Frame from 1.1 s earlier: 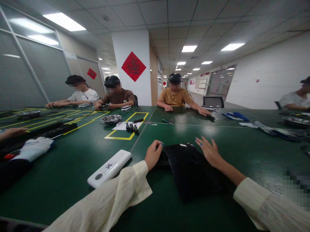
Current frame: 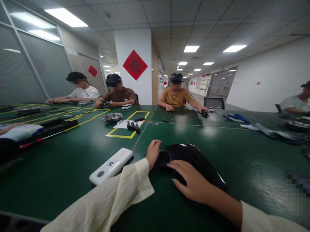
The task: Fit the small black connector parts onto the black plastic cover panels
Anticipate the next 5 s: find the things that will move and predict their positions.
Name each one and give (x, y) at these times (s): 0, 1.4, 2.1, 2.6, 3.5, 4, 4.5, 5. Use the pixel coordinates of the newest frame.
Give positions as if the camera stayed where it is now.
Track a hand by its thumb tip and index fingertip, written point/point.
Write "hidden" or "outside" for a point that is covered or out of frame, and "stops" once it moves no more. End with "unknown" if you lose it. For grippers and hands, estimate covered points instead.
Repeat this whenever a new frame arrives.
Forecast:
small black connector part: (164, 160) (167, 173) (171, 176) (195, 151) (196, 146) (200, 146) (199, 148) (198, 148)
right hand: (175, 182)/(167, 166) (177, 188)/(173, 187) (182, 172)/(174, 162) (200, 151)/(195, 144) (201, 147)/(198, 140) (205, 145)/(204, 140) (208, 144)/(206, 141) (204, 147)/(203, 142)

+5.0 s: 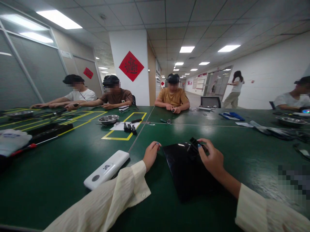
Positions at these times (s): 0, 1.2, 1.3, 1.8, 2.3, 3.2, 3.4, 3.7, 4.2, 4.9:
right hand: (200, 146)/(198, 141) (193, 152)/(188, 145) (193, 152)/(187, 145) (193, 153)/(188, 145) (194, 151)/(188, 144) (181, 144)/(178, 144) (182, 145)/(179, 144) (182, 147)/(179, 143) (192, 145)/(185, 141) (194, 142)/(191, 135)

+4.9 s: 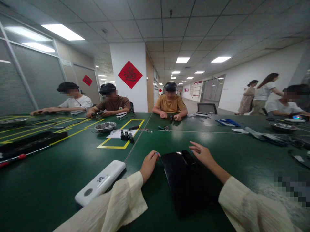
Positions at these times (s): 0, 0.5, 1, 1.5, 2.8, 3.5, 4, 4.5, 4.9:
left hand: (158, 154)/(160, 157) (162, 155)/(163, 159) (168, 165)/(173, 171) (170, 162)/(175, 165) (159, 150)/(162, 159) (155, 154)/(158, 163) (156, 156)/(158, 165) (165, 155)/(166, 162) (166, 158)/(172, 162)
right hand: (193, 150)/(189, 142) (196, 145)/(189, 141) (173, 176)/(164, 175) (175, 166)/(168, 159) outside outside outside outside (169, 166)/(165, 160)

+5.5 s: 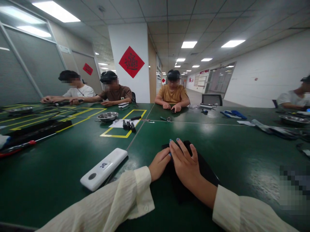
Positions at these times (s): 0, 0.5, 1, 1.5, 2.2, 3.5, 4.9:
glossy black plastic cover panel: (191, 171) (191, 171) (190, 170) (181, 156) (182, 159) (177, 159) (177, 160)
small black connector part: (188, 144) (189, 145) (191, 146) (192, 149) hidden (190, 160) (190, 160)
left hand: (173, 154)/(179, 152) (162, 145)/(160, 153) (154, 144)/(155, 149) (165, 143)/(160, 155) (168, 149)/(167, 157) (169, 151)/(166, 159) (169, 152)/(169, 157)
right hand: (175, 156)/(168, 146) (185, 144)/(186, 134) (189, 144)/(187, 140) (191, 143)/(190, 144) (187, 150)/(185, 150) stops

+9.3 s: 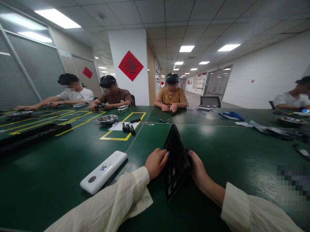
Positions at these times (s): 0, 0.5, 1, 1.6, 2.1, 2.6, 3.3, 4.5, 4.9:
left hand: (169, 153)/(167, 162) (168, 154)/(167, 161) (168, 153)/(167, 158) (167, 154)/(168, 157) (168, 153)/(166, 161) (167, 153)/(168, 156) stops

